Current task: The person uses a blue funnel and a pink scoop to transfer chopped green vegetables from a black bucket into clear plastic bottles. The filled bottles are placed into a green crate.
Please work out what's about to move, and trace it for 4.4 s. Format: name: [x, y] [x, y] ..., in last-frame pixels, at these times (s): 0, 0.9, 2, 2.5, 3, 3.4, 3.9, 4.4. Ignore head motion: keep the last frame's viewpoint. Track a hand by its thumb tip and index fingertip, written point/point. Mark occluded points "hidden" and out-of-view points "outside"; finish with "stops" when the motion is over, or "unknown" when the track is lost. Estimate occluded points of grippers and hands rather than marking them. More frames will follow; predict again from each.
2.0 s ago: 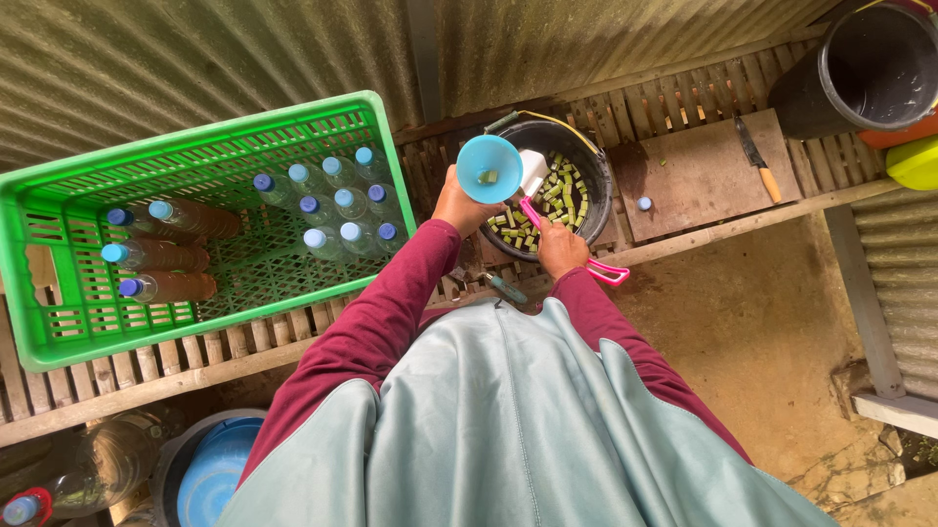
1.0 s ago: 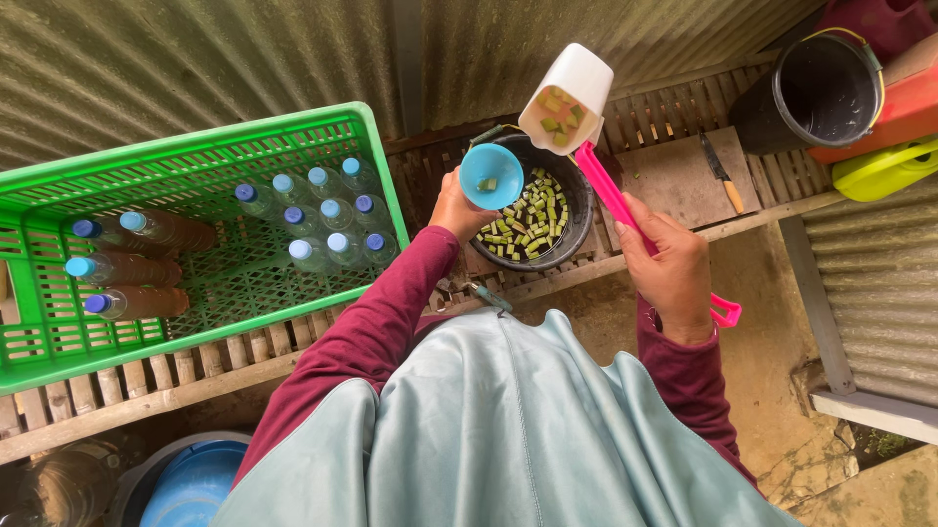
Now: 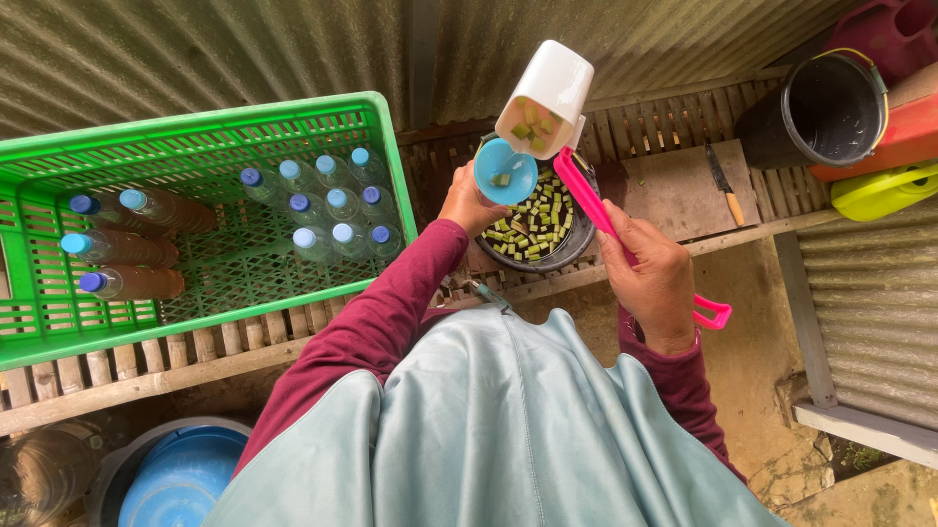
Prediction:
right hand: [601, 235]/[606, 200] [612, 227]/[618, 193] [610, 229]/[614, 194] [609, 231]/[616, 195] [612, 231]/[619, 195] [615, 228]/[623, 194] stops

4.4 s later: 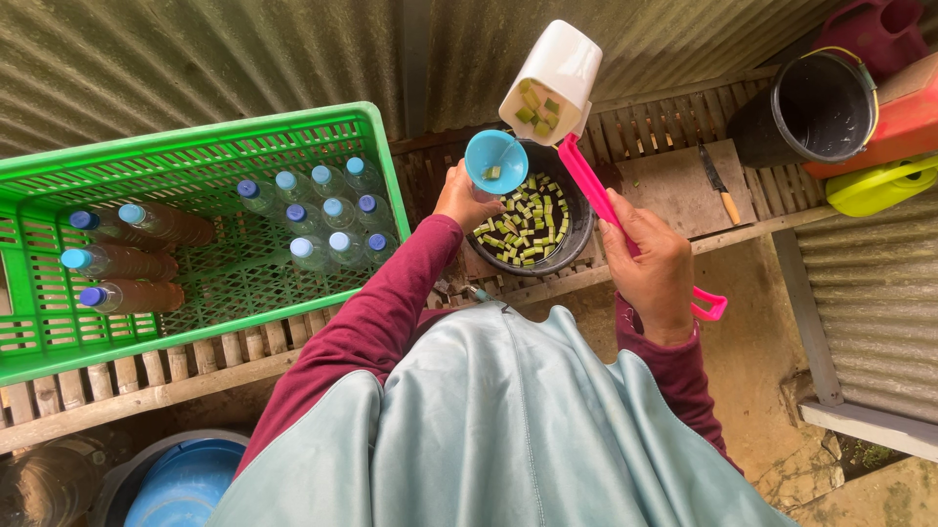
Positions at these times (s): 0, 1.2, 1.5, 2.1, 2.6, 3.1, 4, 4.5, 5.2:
white scoop with pink handle: [566, 141] [508, 219] [521, 210] [588, 157] [571, 153] [565, 151] stops
right hand: [604, 223]/[610, 187] [529, 249]/[524, 243] [534, 242]/[535, 232] [616, 235]/[625, 206] [604, 242]/[613, 207] [600, 240]/[608, 205] [599, 239]/[607, 205] [602, 239]/[610, 205] [594, 234]/[601, 204]

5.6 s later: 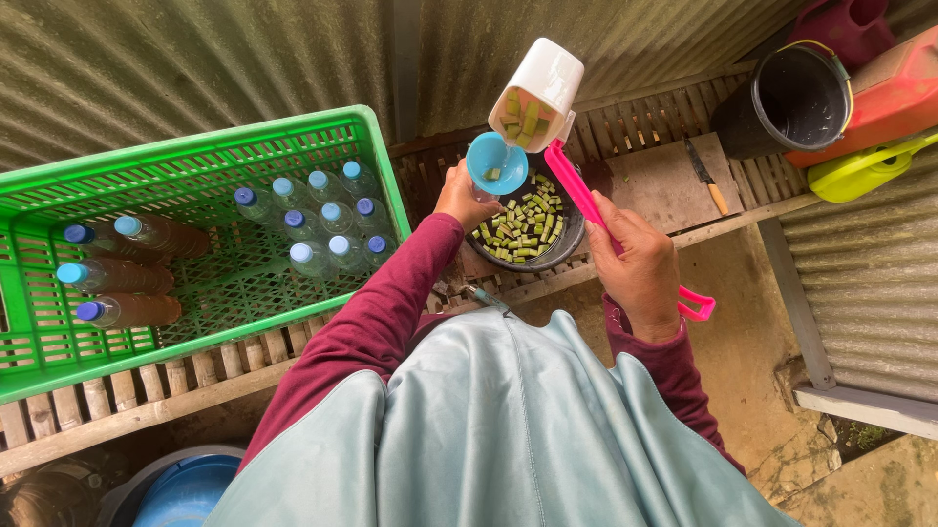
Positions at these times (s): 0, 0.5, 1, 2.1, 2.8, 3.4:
white scoop with pink handle: [553, 143] [556, 146] [562, 148] [564, 145] [560, 169] [524, 213]
blue funnel: [495, 164] [494, 158] [494, 157] [497, 161] [486, 166] [475, 177]
left hand: [499, 211]/[482, 159] [498, 207]/[481, 158] [500, 207]/[481, 158] [500, 210]/[482, 159] [494, 213]/[479, 173] [489, 217]/[472, 180]
right hand: [590, 222]/[593, 193] [593, 230]/[599, 197] [597, 231]/[602, 197] [598, 230]/[604, 196] [579, 225]/[584, 203] [548, 254]/[543, 239]

